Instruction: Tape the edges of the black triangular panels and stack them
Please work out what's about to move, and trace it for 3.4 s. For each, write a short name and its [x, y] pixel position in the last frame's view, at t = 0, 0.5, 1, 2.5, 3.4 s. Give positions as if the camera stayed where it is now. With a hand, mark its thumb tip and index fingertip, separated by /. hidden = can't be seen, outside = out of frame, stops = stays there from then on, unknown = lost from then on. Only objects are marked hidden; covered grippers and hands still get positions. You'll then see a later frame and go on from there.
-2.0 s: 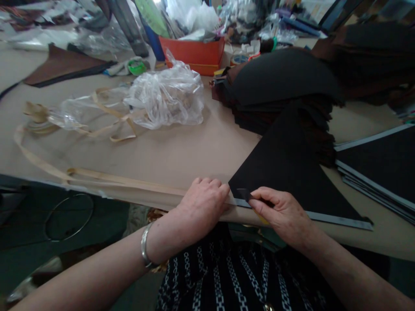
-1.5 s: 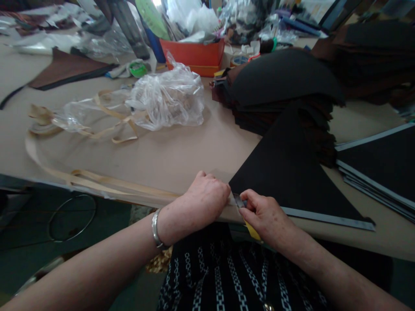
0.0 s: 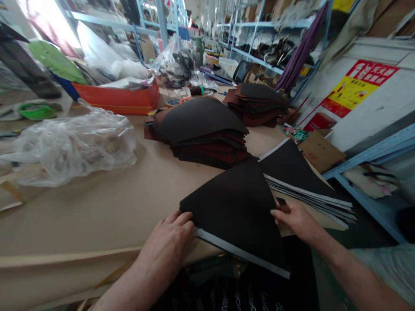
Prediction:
black triangular panel: [239, 212] [240, 230] [242, 235] [237, 233] [221, 228]
long beige tape strip: [78, 256] [91, 228] [95, 232] [79, 235] hidden
yellow-handled knife: [283, 205] [283, 253] hidden [262, 261] [257, 223]
left hand: [190, 232]/[192, 239] [193, 219]/[192, 226] [197, 231]/[192, 242] [198, 220]/[191, 227] unknown
right hand: [270, 212]/[273, 217] [269, 251]/[274, 273] unknown

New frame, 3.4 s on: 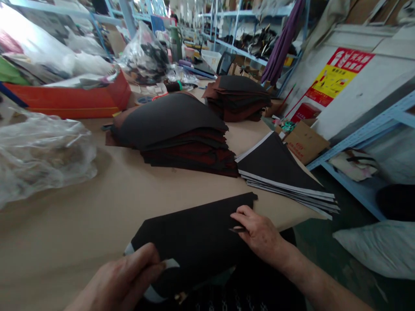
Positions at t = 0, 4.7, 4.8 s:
black triangular panel: [198, 242] [194, 254] [194, 254]
yellow-handled knife: [239, 229] [145, 220] [145, 222]
right hand: [237, 227]/[229, 218] [134, 219]/[126, 224] [135, 218]/[129, 221]

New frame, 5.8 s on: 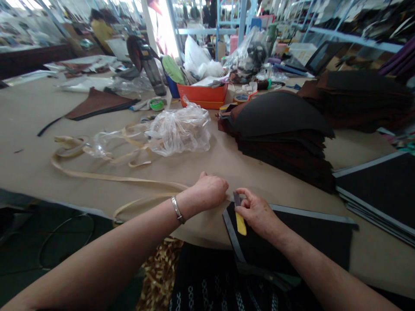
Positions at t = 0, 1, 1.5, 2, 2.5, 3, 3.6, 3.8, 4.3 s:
black triangular panel: [285, 238] [259, 233] [362, 220] [390, 194] stops
black triangular panel: [279, 114] [279, 114] [279, 114] [279, 114] [273, 108] [287, 124] [289, 192] stops
long beige tape strip: [143, 181] [176, 202] [172, 199] [169, 196] [164, 198] [147, 198] [180, 212] [200, 218] [274, 239]
yellow-handled knife: [239, 214] [375, 301] outside [382, 138] [298, 124] [318, 170] [323, 245] [316, 238] [409, 246]
left hand: [224, 194]/[221, 196] [225, 202]/[222, 206] unknown
right hand: [237, 208]/[233, 195] [349, 288]/[332, 275] outside unknown

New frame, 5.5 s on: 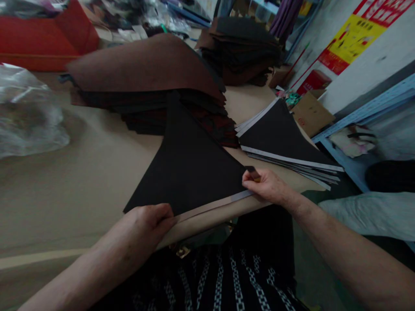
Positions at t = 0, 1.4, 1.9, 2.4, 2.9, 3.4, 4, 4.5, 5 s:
black triangular panel: [185, 168] [185, 168] [185, 168] [185, 168] [185, 168] [185, 168] [185, 168] [186, 176] [212, 183]
long beige tape strip: [188, 214] [5, 286] outside outside outside outside outside outside outside
yellow-handled knife: [254, 175] [253, 184] [191, 221] [133, 231] [149, 250] [155, 249] [146, 244] [228, 144] [259, 179]
right hand: [245, 183]/[248, 185] [243, 195]/[244, 187] [182, 229]/[178, 235] [116, 232]/[114, 235] [140, 245]/[139, 249] [148, 243]/[143, 233] [147, 240]/[144, 239] [221, 151]/[225, 151] [246, 186]/[246, 185]

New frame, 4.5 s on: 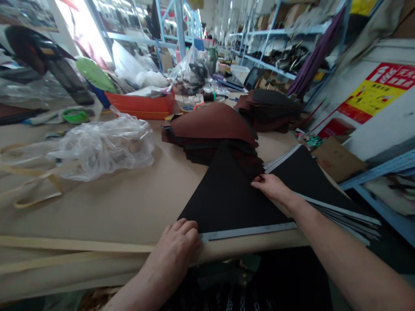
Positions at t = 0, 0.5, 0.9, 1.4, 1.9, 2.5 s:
black triangular panel: [227, 199] [247, 208] [252, 231] [230, 233] [232, 230] [232, 230]
long beige tape strip: [91, 245] [111, 221] [127, 203] [121, 195] [116, 244] [230, 220]
yellow-handled knife: [259, 178] [289, 213] [291, 253] [307, 248] [251, 220] [294, 198]
left hand: [196, 240]/[197, 248] [208, 213]/[204, 219] [216, 202]/[214, 206] [192, 246]/[189, 250] [232, 238]/[223, 247] [225, 218]/[219, 229]
right hand: [254, 183]/[256, 183] [277, 218]/[276, 217] [279, 258]/[277, 262] [287, 249]/[286, 254] [240, 237]/[239, 235] [286, 206]/[289, 212]

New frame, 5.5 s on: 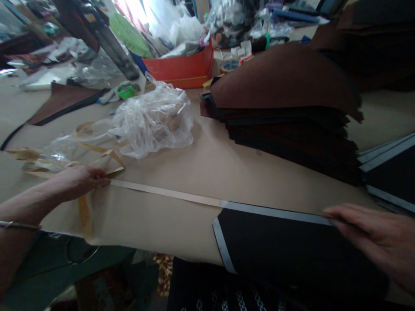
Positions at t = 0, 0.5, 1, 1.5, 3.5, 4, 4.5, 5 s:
black triangular panel with brown side: [285, 79] [285, 79] [285, 79] [285, 79] [285, 79] [265, 73] [274, 128] [285, 200]
long beige tape strip: [159, 191] [156, 190] [114, 192] [109, 192] [138, 221] [127, 225] [107, 231] [101, 234]
yellow-handled knife: [344, 225] [235, 213] [247, 215] [233, 225] outside [312, 98] [301, 109] [285, 122]
left hand: [108, 180]/[104, 184] [105, 177]/[99, 184] [213, 205]/[213, 202] [214, 201]/[211, 202] [204, 200]/[202, 205] [203, 200]/[202, 206] [202, 200]/[199, 209] [190, 200]/[191, 202]
right hand: [334, 220]/[323, 218] [243, 214]/[226, 207] [240, 214]/[242, 224] [229, 217]/[224, 199] outside [311, 103]/[304, 94] unknown

